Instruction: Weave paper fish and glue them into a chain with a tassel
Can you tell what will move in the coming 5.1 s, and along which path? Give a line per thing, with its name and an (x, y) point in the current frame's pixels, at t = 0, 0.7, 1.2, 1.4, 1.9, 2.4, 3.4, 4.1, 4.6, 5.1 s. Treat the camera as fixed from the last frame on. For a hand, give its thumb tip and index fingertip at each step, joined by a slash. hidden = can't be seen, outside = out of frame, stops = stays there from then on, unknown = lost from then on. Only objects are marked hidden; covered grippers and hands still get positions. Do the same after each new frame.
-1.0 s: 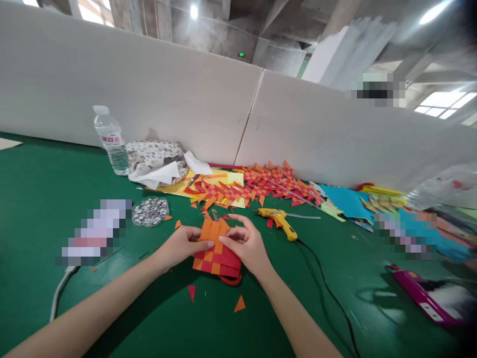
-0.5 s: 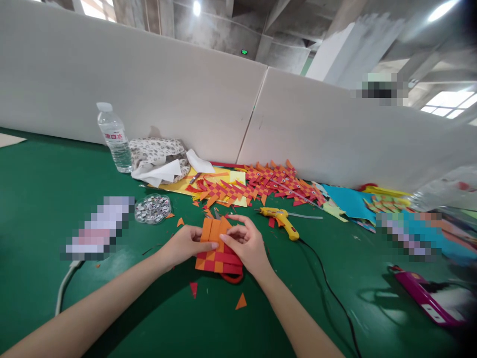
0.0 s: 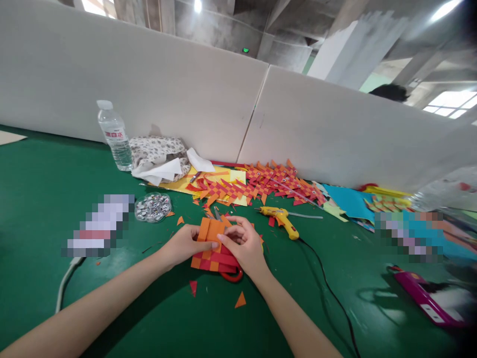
red and orange woven paper fish: (215, 249) (213, 244) (211, 239) (212, 234) (208, 223) (209, 222) (214, 238) stops
left hand: (221, 244)/(221, 241) (216, 234)/(216, 230) (215, 229)/(213, 223) (217, 236)/(215, 227) (211, 226)/(213, 221) (214, 236)/(216, 228) (216, 230)/(216, 228) (218, 233)/(215, 239) stops
right hand: (220, 235)/(227, 220) (223, 236)/(229, 218) (225, 233)/(233, 215) (227, 229)/(237, 212) (218, 238)/(225, 224) (221, 235)/(223, 225) (228, 230)/(242, 207) (226, 230)/(235, 211) (226, 231)/(236, 212) (229, 227)/(239, 212)

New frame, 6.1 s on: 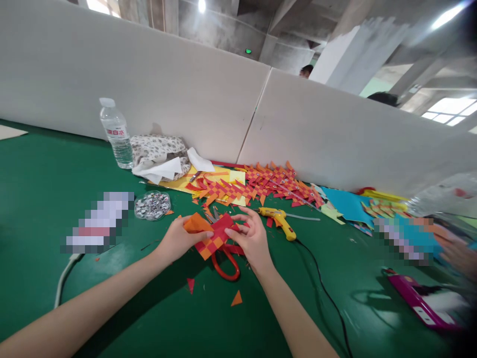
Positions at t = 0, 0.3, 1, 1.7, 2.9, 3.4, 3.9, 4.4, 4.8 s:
red and orange woven paper fish: (212, 237) (211, 235) (213, 237) (217, 241) (219, 242) (223, 232) (214, 231) (212, 236) (219, 228)
left hand: (213, 233)/(206, 230) (213, 231)/(207, 229) (213, 229)/(209, 225) (212, 229)/(209, 225) (214, 232)/(210, 229) (220, 238)/(215, 222) (217, 233)/(215, 222) (206, 233)/(213, 236) (201, 212)/(206, 214)
right hand: (228, 229)/(240, 209) (232, 224)/(243, 210) (221, 233)/(233, 211) (221, 233)/(229, 212) (223, 231)/(232, 212) (229, 225)/(241, 211) (222, 231)/(233, 214) (223, 236)/(227, 212) (231, 225)/(241, 204)

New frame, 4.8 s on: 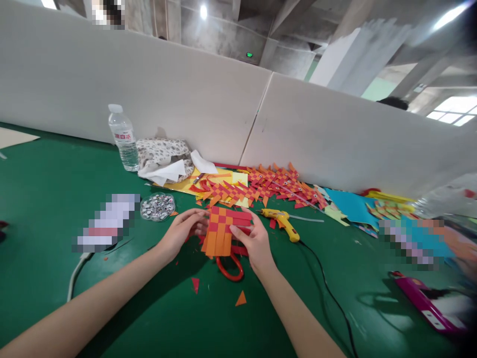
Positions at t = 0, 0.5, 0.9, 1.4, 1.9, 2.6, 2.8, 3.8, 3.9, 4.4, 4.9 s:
red and orange woven paper fish: (223, 229) (223, 229) (219, 232) (225, 230) (222, 253) (224, 255) (225, 256) (229, 261) (229, 262) (226, 254) (224, 252)
left hand: (205, 213)/(209, 215) (220, 236)/(221, 227) (222, 239)/(221, 226) (217, 226)/(216, 225) (220, 238)/(214, 239) (221, 239)/(216, 242) (221, 241)/(217, 242) (220, 257)/(217, 254) (221, 259)/(216, 255) (222, 248)/(220, 249) (221, 248)/(224, 241)
right hand: (234, 226)/(244, 206) (232, 226)/(243, 207) (228, 228)/(240, 212) (234, 225)/(247, 208) (224, 242)/(230, 213) (223, 240)/(227, 215) (223, 241)/(227, 216) (227, 237)/(233, 214) (226, 238)/(232, 215) (228, 235)/(235, 214) (225, 238)/(230, 215)

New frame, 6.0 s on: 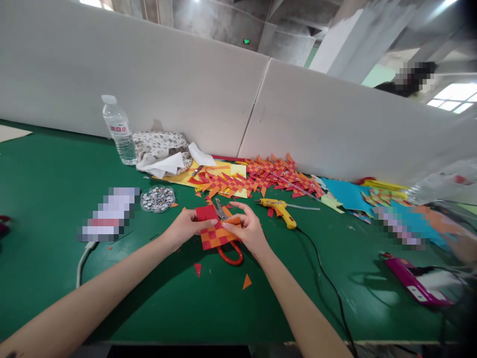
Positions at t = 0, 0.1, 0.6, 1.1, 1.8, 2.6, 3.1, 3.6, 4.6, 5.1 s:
red and orange woven paper fish: (217, 230) (217, 230) (216, 230) (210, 211) (211, 210) (212, 210) (212, 211) (213, 211) (221, 226) (220, 228)
left hand: (218, 221)/(217, 221) (218, 221)/(216, 222) (218, 225)/(216, 222) (210, 208)/(210, 207) (217, 222)/(217, 212) (218, 222)/(217, 215) (218, 223)/(216, 216) (219, 224)/(218, 213) (218, 216)/(215, 215) (219, 220)/(215, 219)
right hand: (224, 224)/(230, 205) (225, 225)/(231, 204) (227, 220)/(237, 199) (215, 227)/(230, 208) (221, 222)/(228, 211) (222, 222)/(228, 214) (228, 218)/(226, 214) (227, 218)/(225, 215) (231, 215)/(244, 198) (230, 215)/(242, 200)

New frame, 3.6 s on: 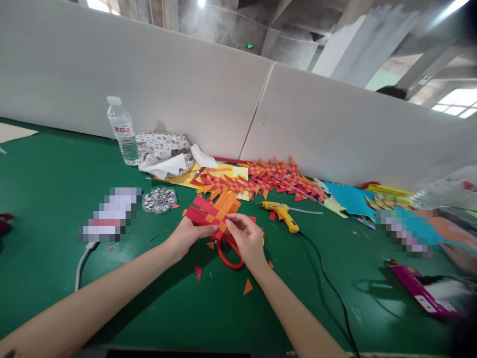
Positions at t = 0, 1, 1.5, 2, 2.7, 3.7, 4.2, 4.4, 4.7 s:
red and orange woven paper fish: (214, 213) (222, 228) (221, 231) (219, 247) (213, 231) (206, 237) stops
left hand: (220, 226)/(219, 216) (219, 218)/(217, 217) (220, 222)/(217, 221) (221, 240)/(221, 233) (219, 232)/(216, 234) (217, 221)/(211, 224) stops
right hand: (228, 221)/(227, 217) (233, 218)/(246, 201) (232, 218)/(243, 202) (221, 234)/(226, 209) (222, 232)/(227, 210) (216, 242)/(217, 228) (216, 241)/(218, 229) (216, 240)/(218, 230) (220, 233)/(218, 229)

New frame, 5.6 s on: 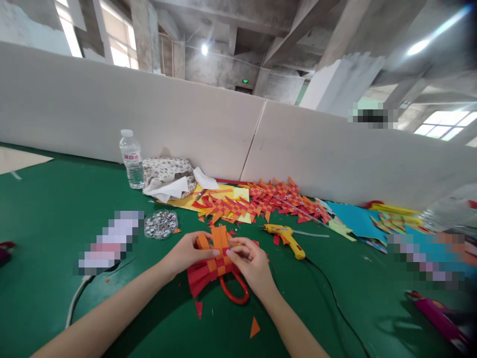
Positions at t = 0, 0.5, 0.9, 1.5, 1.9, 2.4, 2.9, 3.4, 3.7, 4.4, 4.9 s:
red and orange woven paper fish: (211, 260) (213, 256) (212, 260) (217, 262) (219, 260) (221, 268) (227, 265) (224, 269) (224, 267) (219, 260) (215, 261)
left hand: (221, 252)/(216, 243) (216, 242)/(213, 230) (214, 243)/(212, 227) (218, 245)/(216, 227) (216, 248)/(214, 228) (221, 252)/(219, 231) (220, 261)/(217, 261) (219, 266)/(214, 267) (221, 266)/(217, 267) (220, 263)/(208, 268) (220, 261)/(214, 261)
right hand: (227, 251)/(229, 243) (228, 250)/(231, 241) (226, 253)/(228, 244) (226, 253)/(233, 235) (225, 254)/(233, 234) (220, 261)/(228, 236) (227, 253)/(235, 230) stops

